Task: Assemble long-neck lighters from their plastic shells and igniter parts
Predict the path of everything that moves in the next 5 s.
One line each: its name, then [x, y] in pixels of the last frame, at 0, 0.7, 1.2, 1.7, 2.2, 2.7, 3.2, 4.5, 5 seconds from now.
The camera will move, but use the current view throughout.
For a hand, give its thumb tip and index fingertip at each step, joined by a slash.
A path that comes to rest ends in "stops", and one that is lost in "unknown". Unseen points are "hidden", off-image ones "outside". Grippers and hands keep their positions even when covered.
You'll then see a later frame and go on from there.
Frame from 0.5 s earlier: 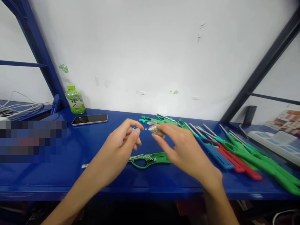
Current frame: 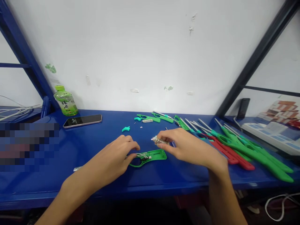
clear lighter fuel tank: [160, 141] [157, 147] [158, 143] hidden hidden hidden hidden [161, 143] [161, 143]
open green lighter shell with metal neck: [140, 159] [140, 159] [140, 159] [140, 160] [139, 160] [138, 161] [137, 161] [139, 165] [140, 166]
left hand: [135, 153]/[140, 153] [133, 152]/[135, 158] [134, 152]/[134, 162] [133, 153]/[136, 162] [134, 150]/[135, 159] [131, 148]/[132, 157] [132, 150]/[133, 159] [133, 160]/[137, 161] [134, 159]/[137, 160]
right hand: [158, 144]/[158, 148] [155, 152]/[156, 151] [154, 142]/[154, 138] [149, 152]/[146, 158] [145, 148]/[144, 152] [141, 158]/[140, 155] [142, 157]/[142, 160] [145, 164]/[139, 163] [149, 162]/[147, 164]

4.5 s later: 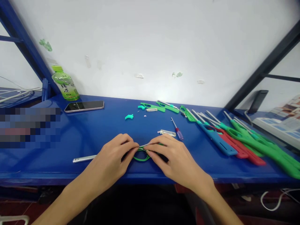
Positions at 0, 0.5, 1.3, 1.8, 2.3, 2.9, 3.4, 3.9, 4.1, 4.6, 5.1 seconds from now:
teal plastic trigger: [129, 117] [129, 117] [129, 117] [129, 117] [129, 117] [129, 117] [129, 117] [129, 117] [129, 117] [129, 117] [141, 140]
left hand: [136, 148]/[140, 149] [137, 146]/[140, 148] [137, 148]/[140, 149] [137, 147]/[141, 148] [137, 147]/[140, 149] [136, 148]/[140, 150] [136, 149]/[141, 149] [138, 148]/[142, 145] [137, 147]/[141, 143] [128, 119]/[125, 114] [129, 134]/[132, 138]
right hand: [149, 153]/[142, 151] [152, 150]/[151, 152] [153, 146]/[150, 149] stops

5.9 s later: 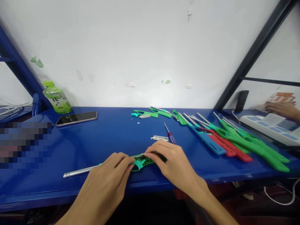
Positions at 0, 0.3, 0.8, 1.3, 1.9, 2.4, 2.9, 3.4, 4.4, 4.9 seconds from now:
left hand: [129, 164]/[135, 164] [127, 162]/[134, 160] [127, 161]/[134, 158] [128, 163]/[136, 161] [130, 164]/[134, 164] [129, 162]/[134, 161] [129, 162]/[133, 162] [128, 163]/[134, 162] [129, 163]/[138, 162] [120, 161]/[135, 157]
right hand: [147, 153]/[145, 156] [146, 154]/[145, 157] [146, 156]/[145, 158] [147, 154]/[145, 157] [147, 158]/[147, 159] [146, 161]/[147, 162] [146, 159]/[146, 162] [147, 161]/[146, 164] stops

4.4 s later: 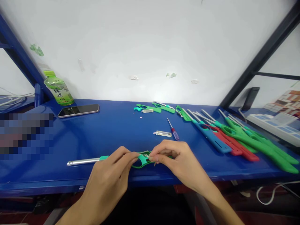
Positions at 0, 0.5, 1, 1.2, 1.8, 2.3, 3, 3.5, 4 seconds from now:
left hand: [131, 157]/[140, 156] [123, 154]/[138, 151] [126, 152]/[138, 152] [126, 152]/[138, 152] [127, 152]/[138, 152] [126, 156]/[140, 154] [137, 164]/[143, 158] stops
right hand: [149, 156]/[149, 160] [149, 156]/[148, 158] [150, 156]/[146, 160] [149, 156]/[146, 159] [149, 160]/[145, 162] [152, 163]/[145, 164] [154, 163]/[147, 165] [153, 163]/[148, 166] [153, 167]/[148, 165]

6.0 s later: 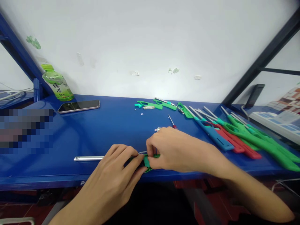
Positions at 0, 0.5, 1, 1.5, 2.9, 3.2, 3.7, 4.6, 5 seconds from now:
teal plastic trigger: [146, 162] [146, 162] [147, 161] [147, 162] [148, 164] stops
left hand: [142, 163]/[146, 163] [142, 164]/[147, 163] [130, 157]/[142, 157] [132, 159]/[142, 158] [131, 160]/[145, 158] [146, 169]/[149, 162] [142, 166]/[149, 166] [128, 161]/[134, 155] [128, 162]/[132, 164]
right hand: [153, 158]/[158, 163] [152, 158]/[158, 163] [153, 156]/[158, 164] [154, 158]/[160, 163] [154, 157]/[155, 164] [162, 172]/[156, 159] [166, 170]/[158, 160] stops

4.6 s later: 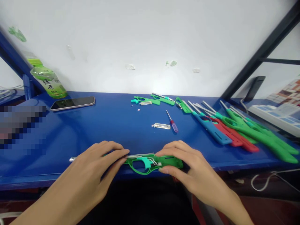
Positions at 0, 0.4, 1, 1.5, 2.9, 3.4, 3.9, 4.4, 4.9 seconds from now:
teal plastic trigger: [146, 162] [145, 162] [146, 162] [146, 162] [147, 162] [146, 161] [144, 159] [139, 154] [139, 154]
open green lighter shell with metal neck: [142, 164] [142, 164] [142, 164] [142, 164] [143, 163] [143, 163] [141, 160] [142, 153] [140, 153]
left hand: [123, 158]/[130, 152] [122, 159]/[127, 161] [116, 159]/[127, 164] [112, 158]/[128, 164] [128, 159]/[134, 159] [129, 158]/[143, 156] [124, 156]/[138, 152] [138, 143]/[145, 144] [138, 131]/[139, 136]
right hand: [161, 166]/[155, 159] [162, 166]/[156, 159] [162, 167]/[156, 160] [162, 166]/[156, 160] [163, 166]/[153, 146] [162, 167]/[147, 154] [163, 163]/[155, 154] [162, 129]/[156, 122] [160, 131]/[158, 129]

